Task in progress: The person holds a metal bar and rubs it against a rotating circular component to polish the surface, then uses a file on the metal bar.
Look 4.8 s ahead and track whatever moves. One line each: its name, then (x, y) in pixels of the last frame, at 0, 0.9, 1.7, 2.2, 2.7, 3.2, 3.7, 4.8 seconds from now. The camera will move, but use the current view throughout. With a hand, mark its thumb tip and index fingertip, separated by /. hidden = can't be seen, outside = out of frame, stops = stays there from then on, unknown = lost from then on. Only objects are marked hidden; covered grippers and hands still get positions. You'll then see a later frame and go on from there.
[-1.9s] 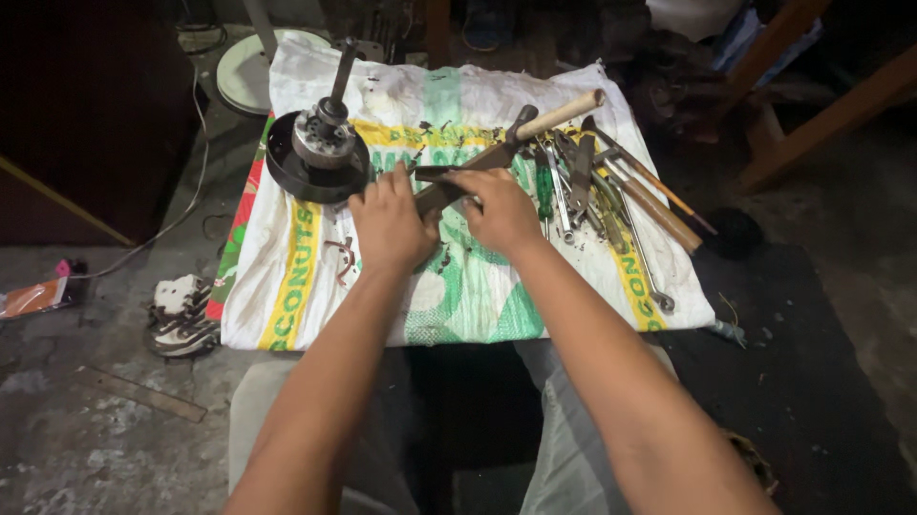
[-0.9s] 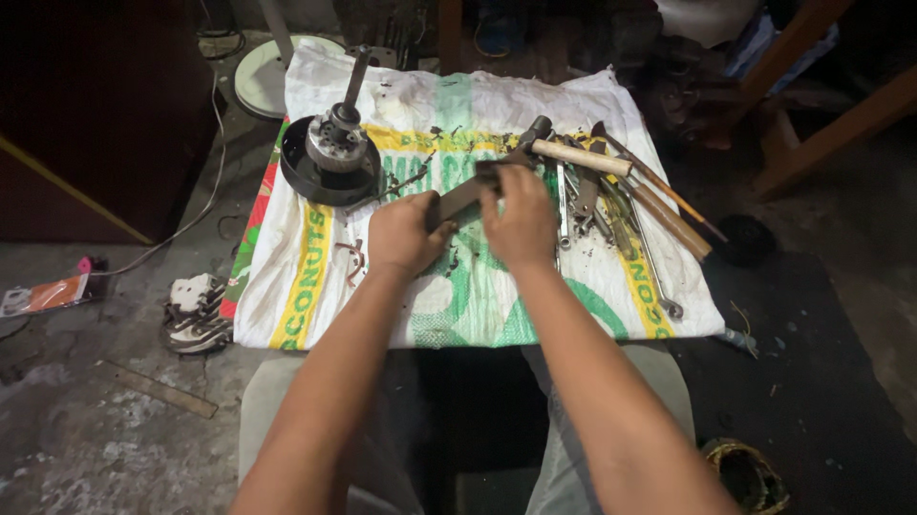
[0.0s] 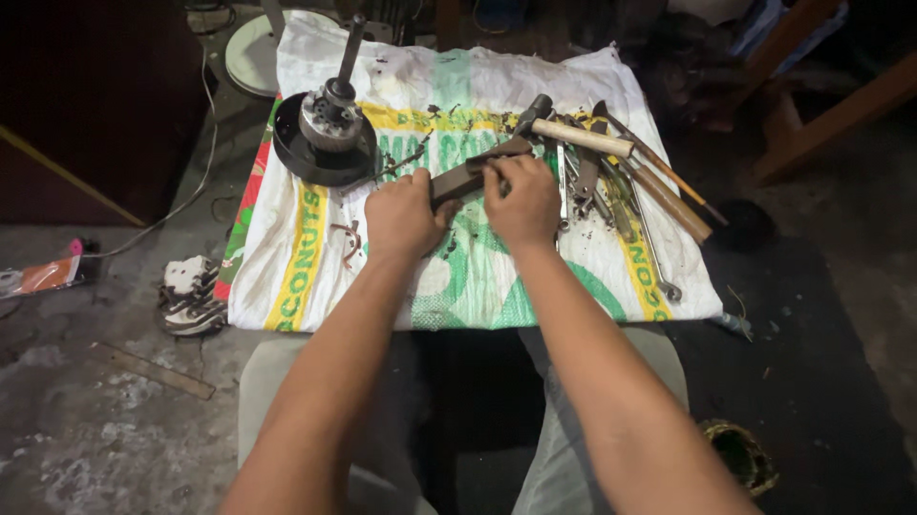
small dark metal bar: (487, 163) (475, 163) (488, 157) (501, 149) (460, 169) (506, 150) (512, 143) (515, 143)
left hand: (456, 207)/(421, 192) (448, 201)/(430, 175) (446, 207)/(420, 185) stops
right hand: (486, 170)/(492, 163) (464, 194)/(469, 167) (467, 189)/(471, 168) (468, 184)/(481, 155) (455, 207)/(457, 181) (486, 178)/(496, 153) (487, 178)/(510, 154) (486, 174)/(514, 145)

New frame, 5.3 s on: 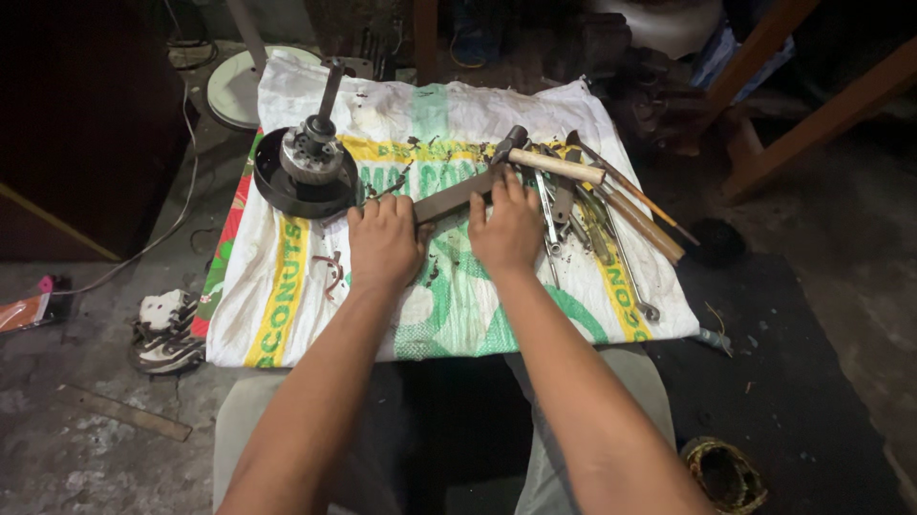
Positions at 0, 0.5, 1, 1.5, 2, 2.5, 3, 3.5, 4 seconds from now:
small dark metal bar: (500, 170) (502, 169) hidden hidden hidden (486, 188) (485, 189) (501, 181) (500, 181)
left hand: (429, 227)/(404, 213) (430, 225)/(405, 212) (445, 222)/(424, 199) (449, 203)/(438, 201) (458, 215)/(432, 205) (463, 217)/(431, 207) (460, 215)/(431, 205) (464, 222)/(430, 207) (456, 219)/(430, 208)
right hand: (474, 197)/(497, 180) (470, 198)/(499, 173) (463, 200)/(482, 176) (460, 206)/(459, 174) (471, 203)/(470, 184) (484, 197)/(487, 185) (481, 192)/(484, 182) (489, 190)/(491, 181) (494, 187)/(498, 177)

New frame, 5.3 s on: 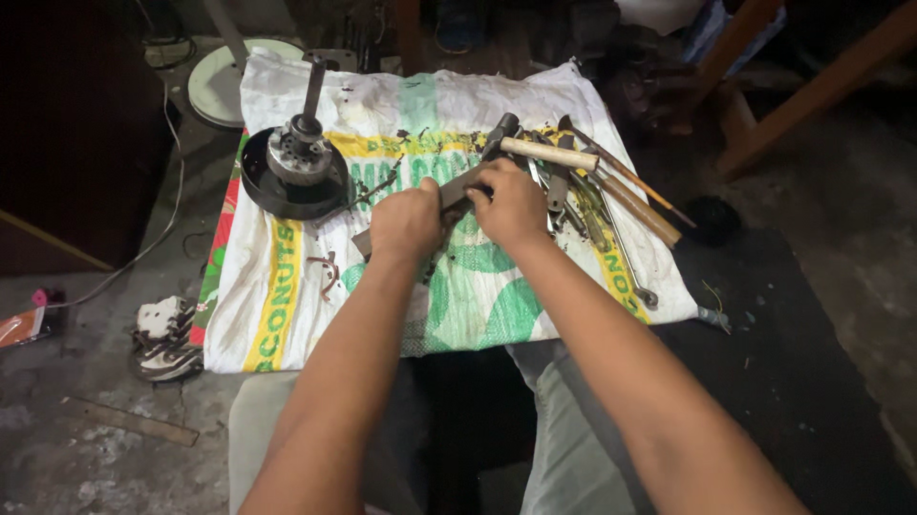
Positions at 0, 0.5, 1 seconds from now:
small dark metal bar: (481, 186) (481, 173) (486, 159)
right hand: (470, 194)/(476, 185) (469, 183)/(472, 175) (475, 166)/(479, 162)

